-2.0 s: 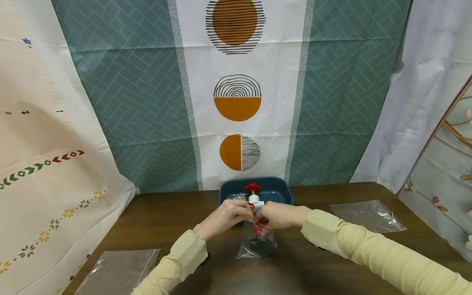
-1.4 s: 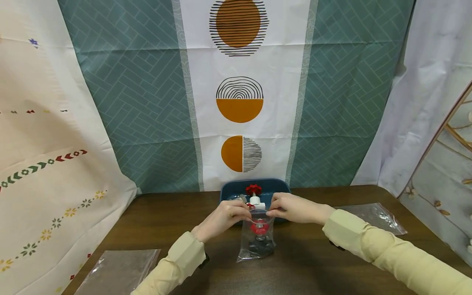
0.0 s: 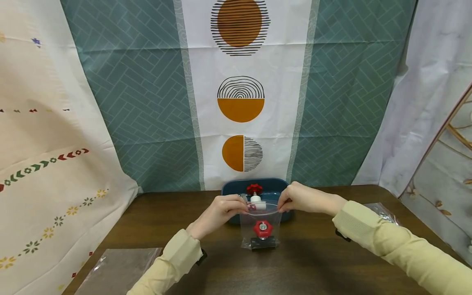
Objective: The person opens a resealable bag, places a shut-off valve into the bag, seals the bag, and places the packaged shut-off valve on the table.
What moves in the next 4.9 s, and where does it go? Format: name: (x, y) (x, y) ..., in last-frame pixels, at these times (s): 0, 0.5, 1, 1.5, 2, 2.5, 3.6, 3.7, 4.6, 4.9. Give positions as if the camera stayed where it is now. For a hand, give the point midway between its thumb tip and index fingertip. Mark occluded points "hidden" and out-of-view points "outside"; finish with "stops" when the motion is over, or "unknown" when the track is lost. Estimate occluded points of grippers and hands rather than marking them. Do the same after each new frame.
right hand: (277, 213) (277, 210) (278, 211) (279, 212) (281, 212) (282, 212) (259, 211) (256, 212) (251, 212) (251, 212)

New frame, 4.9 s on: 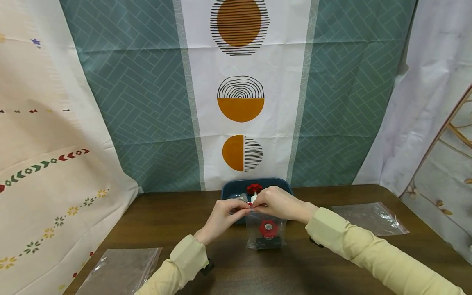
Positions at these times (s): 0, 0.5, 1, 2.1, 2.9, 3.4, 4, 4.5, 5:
right hand: (251, 212) (255, 212) (256, 212) (259, 214) (262, 214) (266, 214) (267, 213) (270, 213) (271, 211)

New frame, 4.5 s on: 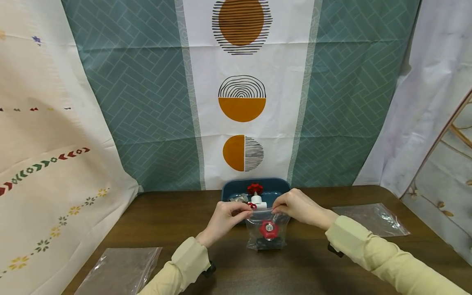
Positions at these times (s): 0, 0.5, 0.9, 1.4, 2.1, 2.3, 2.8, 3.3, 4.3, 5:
left hand: (250, 214) (250, 213) (251, 213) (249, 214) (249, 213) (249, 213) (251, 213) (254, 219) (264, 222) (259, 220)
right hand: (271, 214) (272, 212) (276, 212) (276, 212) (279, 211) (279, 211) (279, 211) (279, 211) (279, 212) (282, 202)

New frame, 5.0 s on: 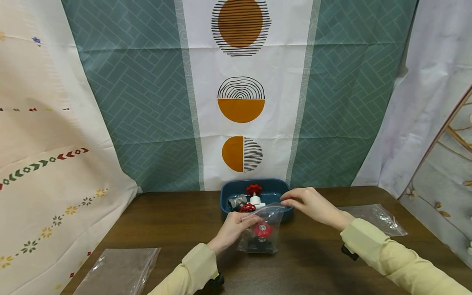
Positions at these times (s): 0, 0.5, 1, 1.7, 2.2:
dark gray shut-off valve with red handwheel: (262, 238) (246, 238) (230, 240) (213, 243) (207, 246)
clear resealable bag: (262, 229) (246, 229) (230, 230) (213, 230) (205, 234)
left hand: (258, 220) (242, 219) (226, 219) (209, 220) (202, 222)
right hand: (280, 203) (292, 197) (308, 194) (334, 195) (349, 201)

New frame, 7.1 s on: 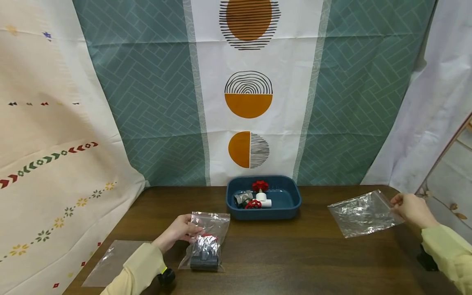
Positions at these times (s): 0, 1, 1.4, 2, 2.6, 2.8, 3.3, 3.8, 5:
clear resealable bag: (206, 242) (202, 225) stops
clear resealable bag: (365, 214) (352, 207) (342, 211) (325, 215) (305, 221) (301, 224) (293, 225) (284, 227) (281, 227)
left hand: (198, 227) (191, 212) (198, 203) (227, 199) (261, 206) (266, 205) (269, 205) (267, 207) (265, 209)
right hand: (392, 206) (372, 191) (358, 189) (334, 192) (314, 197) (309, 200) (301, 200) (291, 202) (287, 201)

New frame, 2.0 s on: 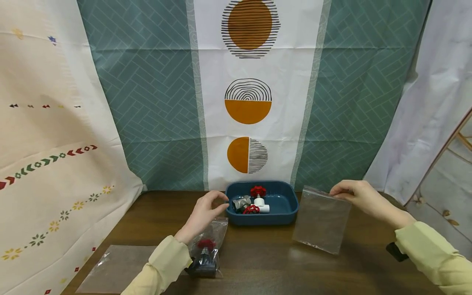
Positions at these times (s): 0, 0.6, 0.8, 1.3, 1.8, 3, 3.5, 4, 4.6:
clear resealable bag: (322, 220) (303, 226) (299, 229) (291, 230) (283, 231) (280, 232) (277, 231) stops
left hand: (226, 204) (260, 211) (265, 210) (268, 210) (266, 212) (264, 214) (263, 214) (260, 206) (267, 202)
right hand: (331, 197) (312, 202) (307, 205) (299, 205) (290, 207) (286, 206) (282, 207) stops

